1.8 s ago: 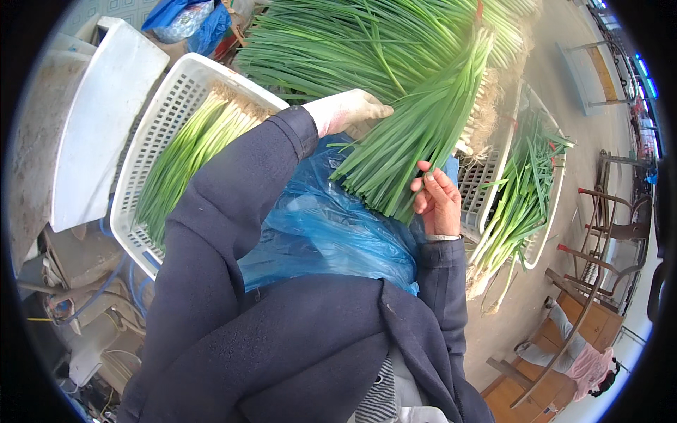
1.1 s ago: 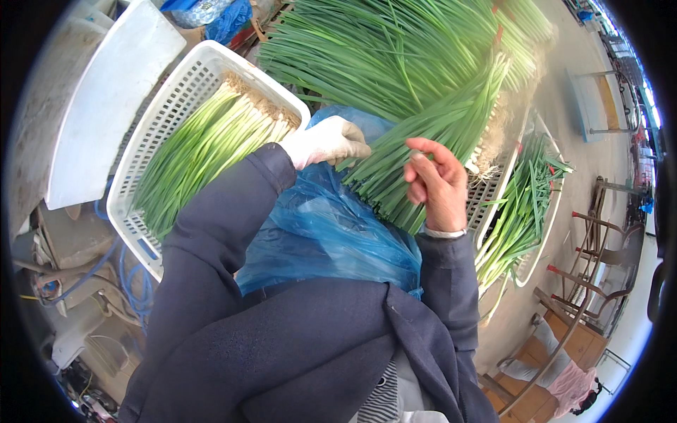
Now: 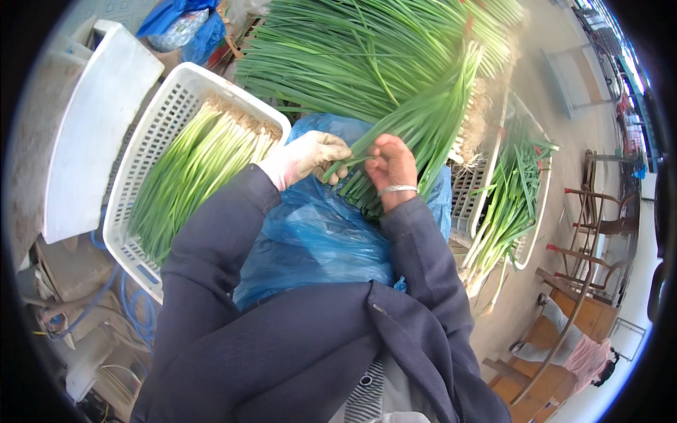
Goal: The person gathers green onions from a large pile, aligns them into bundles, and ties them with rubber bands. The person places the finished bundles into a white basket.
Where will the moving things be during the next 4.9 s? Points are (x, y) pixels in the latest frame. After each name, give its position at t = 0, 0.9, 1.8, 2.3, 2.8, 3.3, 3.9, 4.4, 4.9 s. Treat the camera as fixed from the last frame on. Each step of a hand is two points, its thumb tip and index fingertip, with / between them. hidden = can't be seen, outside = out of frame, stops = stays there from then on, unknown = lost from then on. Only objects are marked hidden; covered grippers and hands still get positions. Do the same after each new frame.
tied bundle of green onions: (429, 122) (418, 125) (436, 96) (557, 108) (625, 191) (455, 52) (440, 29) (440, 25) (445, 24)
left hand: (349, 149)/(348, 161) (473, 86)/(444, 76) (480, 58)/(465, 61) (611, 116)/(581, 71) unknown
right hand: (381, 142)/(379, 137) (448, 186)/(443, 181) (531, 232)/(543, 224) (600, 126)/(565, 74) unknown

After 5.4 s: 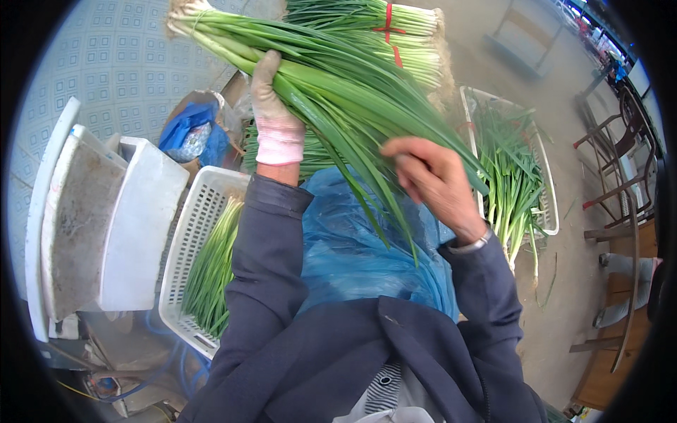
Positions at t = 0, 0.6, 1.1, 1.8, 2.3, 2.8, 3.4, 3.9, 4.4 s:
tied bundle of green onions: (323, 87) (327, 107) (326, 101) (337, 110) (316, 130) (300, 149) (317, 155) (350, 137) (358, 96)
single green onion leaf: hidden hidden hidden hidden hidden (457, 177) (588, 163) hidden hidden
left hand: (270, 54)/(287, 43) (253, 74)/(269, 58) (266, 74)/(283, 58) (252, 80)/(276, 59) (247, 95)/(281, 67) (241, 109)/(271, 91) (282, 95)/(301, 85) (319, 76)/(331, 67) (332, 44)/(330, 30)
right hand: (399, 161)/(385, 155) (517, 191)/(504, 172) (373, 175)/(368, 165) (366, 204)/(358, 196) (399, 139)/(409, 120) (460, 127)/(449, 114) (602, 179)/(607, 175) (541, 78)/(541, 71) outside

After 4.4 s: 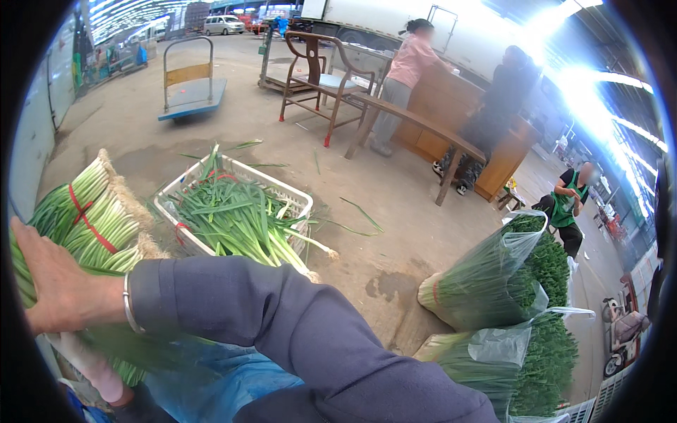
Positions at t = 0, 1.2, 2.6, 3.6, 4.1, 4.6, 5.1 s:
tied bundle of green onions: (90, 336) (75, 336) outside outside outside outside outside

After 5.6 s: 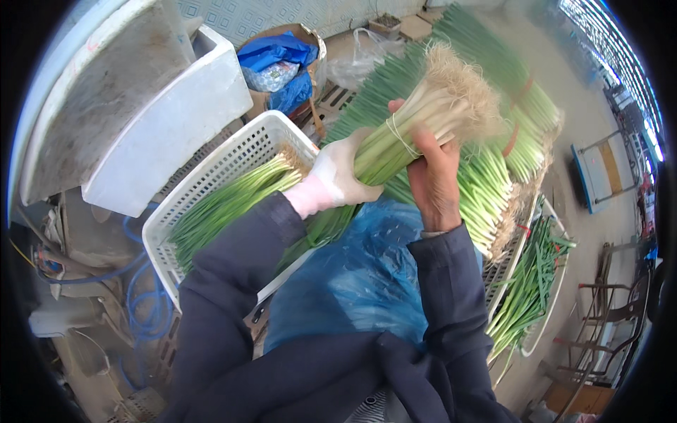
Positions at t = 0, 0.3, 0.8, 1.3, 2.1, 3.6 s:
tied bundle of green onions: (370, 169) (379, 175) (348, 142) (360, 151) (129, 164) (256, 243)
left hand: (381, 190)/(375, 133) (389, 198)/(390, 134) (375, 158)/(367, 96) (383, 163)/(369, 98) (142, 194)/(139, 128) (229, 254)/(228, 254)
right hand: (422, 122)/(429, 94) (480, 98)/(460, 77) (471, 99)/(469, 91) (479, 71)/(472, 81) (488, 231)/(485, 230) (496, 254)/(494, 250)

